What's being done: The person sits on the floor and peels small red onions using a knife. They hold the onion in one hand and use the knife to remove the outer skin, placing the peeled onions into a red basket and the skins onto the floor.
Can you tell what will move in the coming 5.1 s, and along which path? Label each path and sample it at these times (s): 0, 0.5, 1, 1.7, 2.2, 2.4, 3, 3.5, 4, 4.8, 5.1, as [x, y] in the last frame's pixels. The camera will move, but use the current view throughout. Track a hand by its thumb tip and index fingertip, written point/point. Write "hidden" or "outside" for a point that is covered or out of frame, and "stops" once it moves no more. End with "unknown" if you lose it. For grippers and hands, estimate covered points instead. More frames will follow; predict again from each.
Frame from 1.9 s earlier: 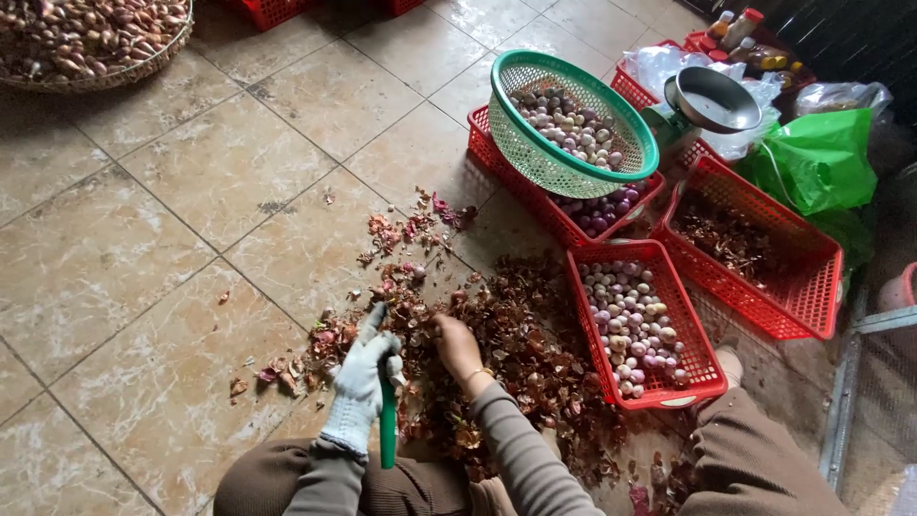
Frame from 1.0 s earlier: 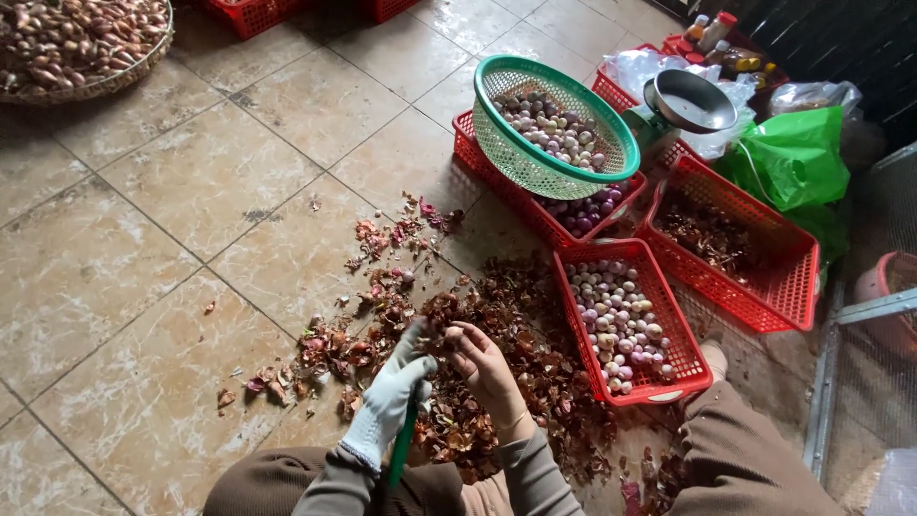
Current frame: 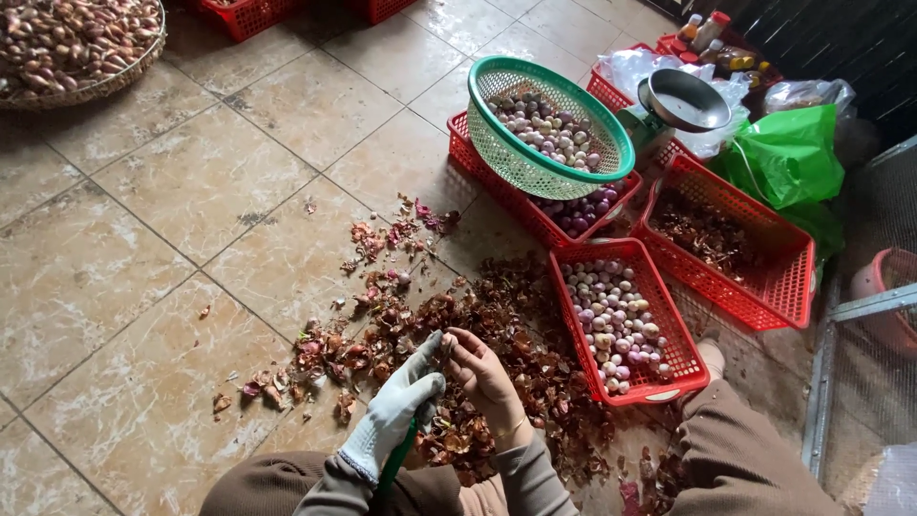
green-handled knife: [413, 416] [412, 414] [407, 415] [381, 390] [402, 404] [402, 408] [408, 415] stops
small red onion: hidden hidden hidden [451, 288] [429, 334] [426, 346] [431, 346] [444, 341] [443, 344] [441, 347] [447, 340]
left hand: [438, 381]/[441, 332] [433, 372]/[436, 332] [426, 366]/[434, 330] [384, 337]/[369, 313] [431, 368]/[422, 321] [423, 357]/[421, 336] [428, 363]/[426, 342] [419, 357]/[427, 324] [443, 379]/[434, 332] [435, 370]/[437, 339] [440, 376]/[434, 327]
right hand: [457, 347]/[448, 328] [456, 351]/[451, 331] [460, 351]/[450, 323] [453, 302]/[438, 283] [431, 340]/[429, 320] [430, 357]/[431, 334] [435, 362]/[432, 337] [454, 346]/[444, 326] [448, 347]/[444, 336] [447, 350]/[436, 333] [457, 346]/[452, 329]

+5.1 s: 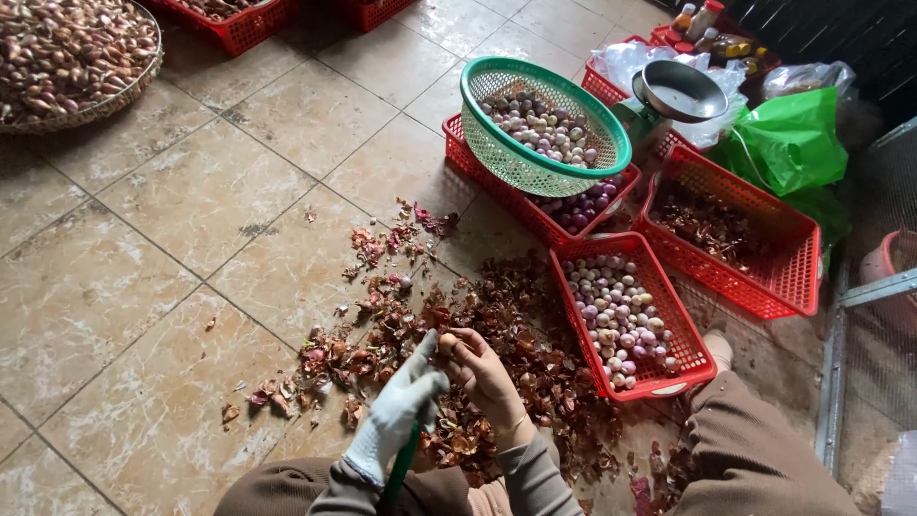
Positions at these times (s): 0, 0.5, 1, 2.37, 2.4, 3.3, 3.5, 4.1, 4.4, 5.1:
left hand: [441, 377]/[434, 328] [425, 365]/[438, 337] [425, 362]/[422, 328] [452, 386]/[452, 347] [453, 386]/[451, 347] [423, 364]/[413, 328] [423, 365]/[414, 329] [432, 372]/[436, 336] [421, 366]/[416, 325] [441, 391]/[444, 342]
right hand: [458, 347]/[452, 330] [436, 366]/[439, 346] [458, 350]/[449, 332] [461, 353]/[460, 346] [461, 352]/[461, 347] [458, 356]/[449, 341] [460, 359]/[452, 327] [461, 361]/[451, 333] [464, 359]/[447, 338] [461, 359]/[453, 342]

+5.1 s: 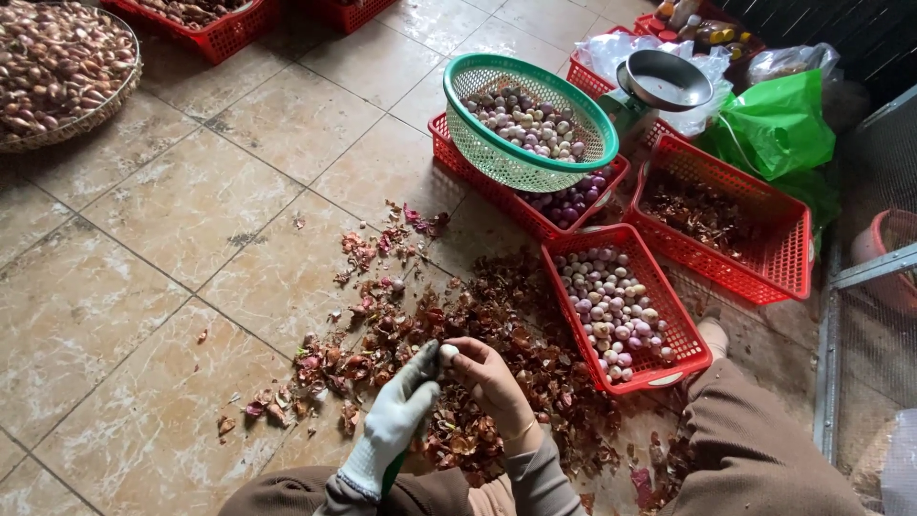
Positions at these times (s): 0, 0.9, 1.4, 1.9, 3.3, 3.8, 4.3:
green-handled knife: [410, 423] [410, 422] [416, 426] [416, 422] [394, 422] [342, 396] [382, 404]
left hand: [434, 392]/[435, 343] [421, 373]/[418, 339] [440, 396]/[439, 338] [447, 396]/[449, 354] [404, 374]/[397, 336] [322, 362]/[299, 338] [337, 394]/[345, 369]
right hand: [453, 359]/[445, 342] [459, 361]/[446, 335] [458, 356]/[453, 339] [456, 362]/[453, 343] [529, 324]/[518, 312] [393, 321]/[388, 289] [392, 317]/[391, 310]

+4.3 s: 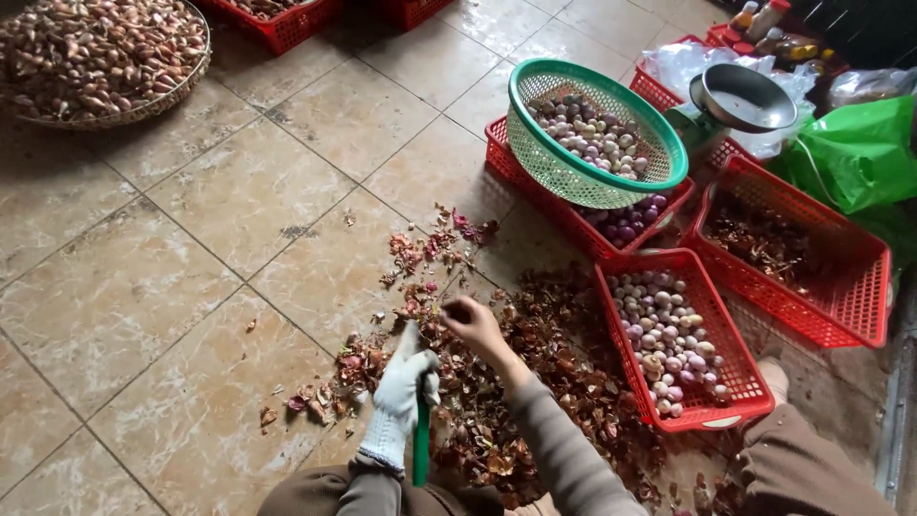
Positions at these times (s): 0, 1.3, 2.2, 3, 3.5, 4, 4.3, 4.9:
green-handled knife: [421, 401] [445, 415] [456, 425] [429, 411] [416, 404] [439, 417] [453, 420] [459, 422]
small red onion: [443, 312] [475, 350] [485, 355] hidden hidden hidden hidden hidden
small red onion: hidden hidden hidden [410, 305] [440, 327] [470, 337] [478, 349] [484, 352]
left hand: [379, 387]/[388, 363] [452, 362]/[446, 330] [472, 380]/[470, 337] unknown
right hand: [440, 317]/[439, 309] [484, 357]/[475, 337] [490, 363]/[488, 344] [414, 319]/[410, 303] [435, 342]/[432, 303] [477, 346]/[473, 325] [484, 353]/[479, 344] [491, 355]/[488, 346]

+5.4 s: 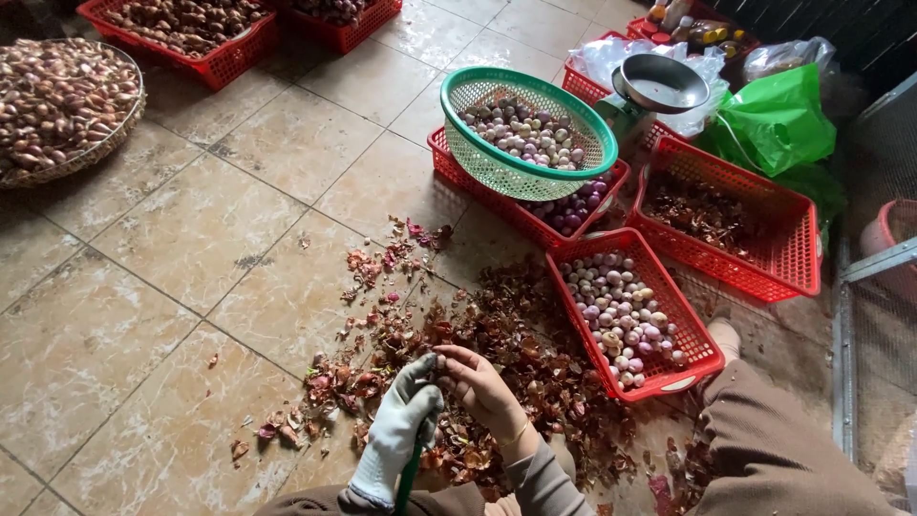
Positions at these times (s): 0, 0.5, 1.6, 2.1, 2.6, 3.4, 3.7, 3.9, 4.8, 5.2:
right hand: [446, 365]/[435, 347] [450, 361]/[444, 350] [452, 368]/[450, 357] [457, 367]/[448, 351] [455, 373]/[450, 352] [459, 369]/[449, 353] [455, 370]/[447, 356] [452, 371]/[448, 360] [451, 375]/[446, 365] [459, 377]/[453, 355]

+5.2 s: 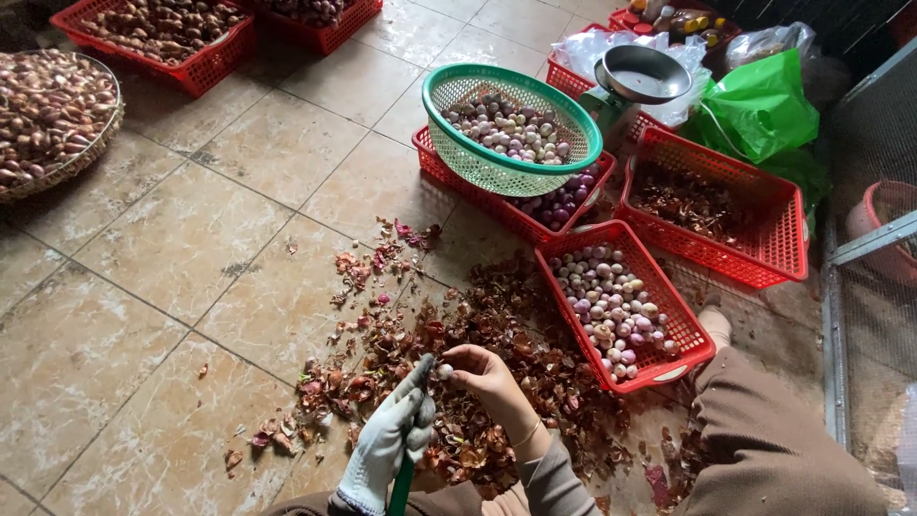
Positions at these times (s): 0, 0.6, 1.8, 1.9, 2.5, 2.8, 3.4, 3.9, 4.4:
green-handled knife: [410, 441] [416, 444] [413, 445] [414, 442] [411, 440] [411, 443] [360, 425] [333, 417] [377, 424]
small red onion: hidden hidden hidden hidden hidden hidden hidden [378, 331] [390, 350]
left hand: [418, 390]/[432, 355] [432, 399]/[439, 355] [432, 400]/[437, 357] [432, 400]/[436, 356] [423, 392]/[428, 354] [421, 389]/[430, 354] [356, 371]/[345, 341] [309, 372]/[298, 354] [396, 378]/[377, 340]
right hand: [449, 377]/[443, 354] [451, 377]/[445, 357] [454, 375]/[445, 355] [455, 374]/[444, 354] [457, 369]/[452, 352] [461, 363]/[454, 346] [462, 369]/[451, 344] [385, 346]/[372, 332] [391, 366]/[387, 340]

